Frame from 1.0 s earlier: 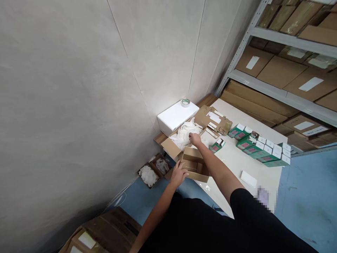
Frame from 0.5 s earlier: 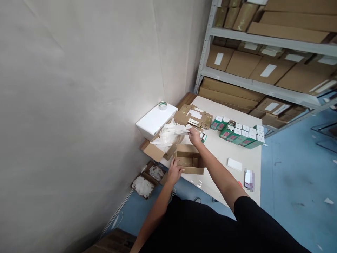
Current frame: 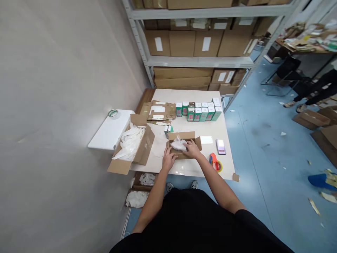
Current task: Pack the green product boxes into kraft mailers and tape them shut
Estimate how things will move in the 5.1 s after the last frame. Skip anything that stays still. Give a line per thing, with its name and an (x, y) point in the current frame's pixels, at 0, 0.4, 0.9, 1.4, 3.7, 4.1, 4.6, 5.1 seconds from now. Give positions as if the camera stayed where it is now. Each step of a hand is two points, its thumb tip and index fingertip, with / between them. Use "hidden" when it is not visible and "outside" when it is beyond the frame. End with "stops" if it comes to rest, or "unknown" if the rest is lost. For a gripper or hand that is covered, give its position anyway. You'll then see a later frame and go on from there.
small kraft mailer box: (183, 145) (192, 146) (189, 147) (189, 147) (189, 145) (189, 146) (191, 146) (177, 155)
wad of white packing paper: (179, 144) (188, 147) (188, 147) (188, 147) hidden hidden hidden hidden
green product box: (168, 131) (168, 131) (168, 132) (166, 133) (189, 146) (189, 146) (190, 147) (177, 156)
left hand: (177, 156)/(177, 155) (185, 154)/(185, 152) (166, 137)/(166, 132) (164, 129)/(161, 125) (183, 153)/(182, 144) (185, 157)/(183, 148) (185, 156)/(184, 155) (173, 165)/(173, 164)
right hand: (184, 150)/(183, 144) (194, 145)/(194, 139) (176, 133)/(177, 131) unknown

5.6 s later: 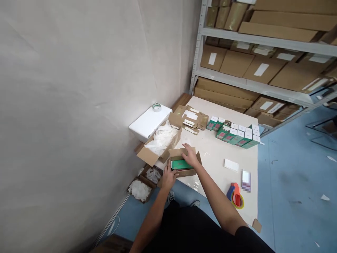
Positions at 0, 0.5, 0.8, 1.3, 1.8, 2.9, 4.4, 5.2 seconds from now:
small kraft mailer box: (182, 163) (173, 165) (173, 166) (178, 163) (197, 161) (213, 168) (214, 166) (208, 165)
green product box: (182, 164) (172, 166) (172, 167) (177, 164) (198, 162) (213, 167) (214, 165) hidden
small piece of white packing paper: hidden hidden (166, 137) (169, 130) (203, 142) (218, 168) hidden hidden
left hand: (177, 174)/(177, 173) (166, 176)/(166, 176) (165, 177)/(166, 177) (170, 174)/(171, 174) (190, 170)/(190, 169) (202, 167)/(197, 157) (206, 161)/(209, 154) (203, 167)/(204, 159)
right hand: (182, 153)/(182, 144) (170, 142)/(164, 137) (169, 140)/(167, 140) (173, 134)/(169, 133) (209, 145)/(205, 142) (231, 177)/(232, 171) (220, 175)/(226, 171) (216, 171)/(220, 164)

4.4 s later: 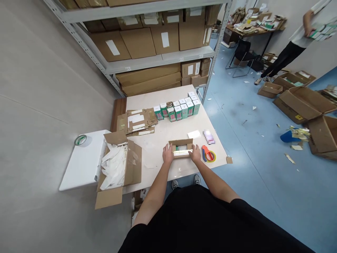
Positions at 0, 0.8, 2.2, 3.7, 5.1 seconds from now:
small kraft mailer box: (182, 149) (178, 151) (177, 152) stops
orange and blue tape dispenser: (208, 154) (208, 154) (197, 143) (179, 153) (173, 152)
left hand: (173, 151)/(172, 143) (175, 156)/(173, 149) (173, 157)/(170, 150) (176, 145)/(178, 147) (159, 154)/(161, 155)
right hand: (190, 151)/(192, 145) (185, 151)/(186, 143) (195, 150)/(194, 145) (183, 159)/(182, 155) (175, 150)/(179, 149)

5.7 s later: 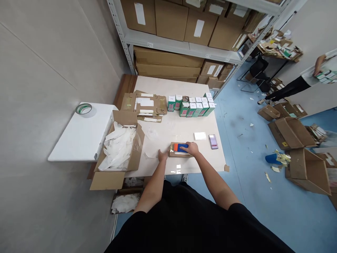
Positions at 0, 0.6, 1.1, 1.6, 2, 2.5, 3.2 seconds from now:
small kraft mailer box: (180, 151) (184, 151) (186, 150) (186, 149) (174, 146) (169, 147) (190, 147)
orange and blue tape dispenser: (180, 148) (185, 148) (206, 149) (208, 150) (187, 145) (171, 141) (198, 143)
left hand: (168, 149)/(166, 149) (176, 146)/(175, 146) (177, 146)/(175, 145) (176, 146)/(175, 145) (163, 144)/(162, 145) (164, 137)/(166, 138) (184, 139)/(184, 141)
right hand: (181, 147)/(186, 147) (185, 147)/(191, 147) (206, 149)/(211, 149) (208, 150)/(213, 150) (188, 144)/(194, 147) (170, 140)/(176, 138) (197, 144)/(203, 143)

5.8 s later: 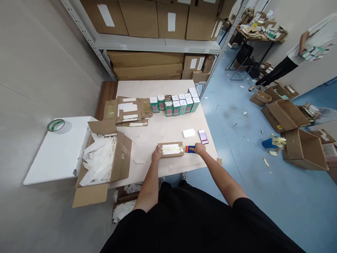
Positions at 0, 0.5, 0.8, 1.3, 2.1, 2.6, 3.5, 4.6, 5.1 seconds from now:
small kraft mailer box: (171, 150) (158, 150) (153, 151) (168, 147) (166, 147) (164, 147) (167, 138) stops
orange and blue tape dispenser: (191, 149) (166, 150) (153, 148) (170, 143) (187, 149) (192, 148) stops
left hand: (159, 146)/(159, 147) (144, 146)/(143, 146) (144, 146)/(143, 142) (158, 143)/(156, 140) (158, 144)/(155, 141) (157, 143)/(155, 140) (161, 148)/(156, 138) (185, 134)/(183, 132) (182, 131)/(182, 131)
right hand: (190, 149)/(195, 148) (164, 149)/(171, 149) (150, 149)/(158, 145) (169, 145)/(177, 141) (187, 148)/(191, 149) (189, 149)/(188, 147) (173, 145)/(174, 141) (191, 140)/(188, 136) (193, 132)/(191, 128)

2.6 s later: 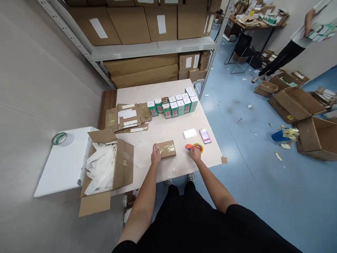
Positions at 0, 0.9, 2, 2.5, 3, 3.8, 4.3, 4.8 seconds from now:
small kraft mailer box: (165, 150) (168, 141) stops
folded strip of white labels: (190, 134) (190, 134) (188, 133) (188, 132) (184, 133) (181, 138) (187, 135) (187, 136)
single white label: hidden hidden hidden hidden hidden (169, 139) (166, 137) (157, 145)
left hand: (157, 147)/(155, 144) (162, 151)/(156, 141) (186, 134)/(184, 132) (181, 132)/(182, 132) (175, 132)/(174, 132) (166, 138)/(166, 137) (162, 138)/(160, 137) (158, 151)/(156, 150)
right hand: (191, 150)/(189, 148) (173, 148)/(174, 143) (192, 141)/(189, 136) (194, 132)/(191, 128) (185, 132)/(186, 133) (181, 135)/(182, 136) (189, 132)/(187, 128) (159, 144)/(162, 147)

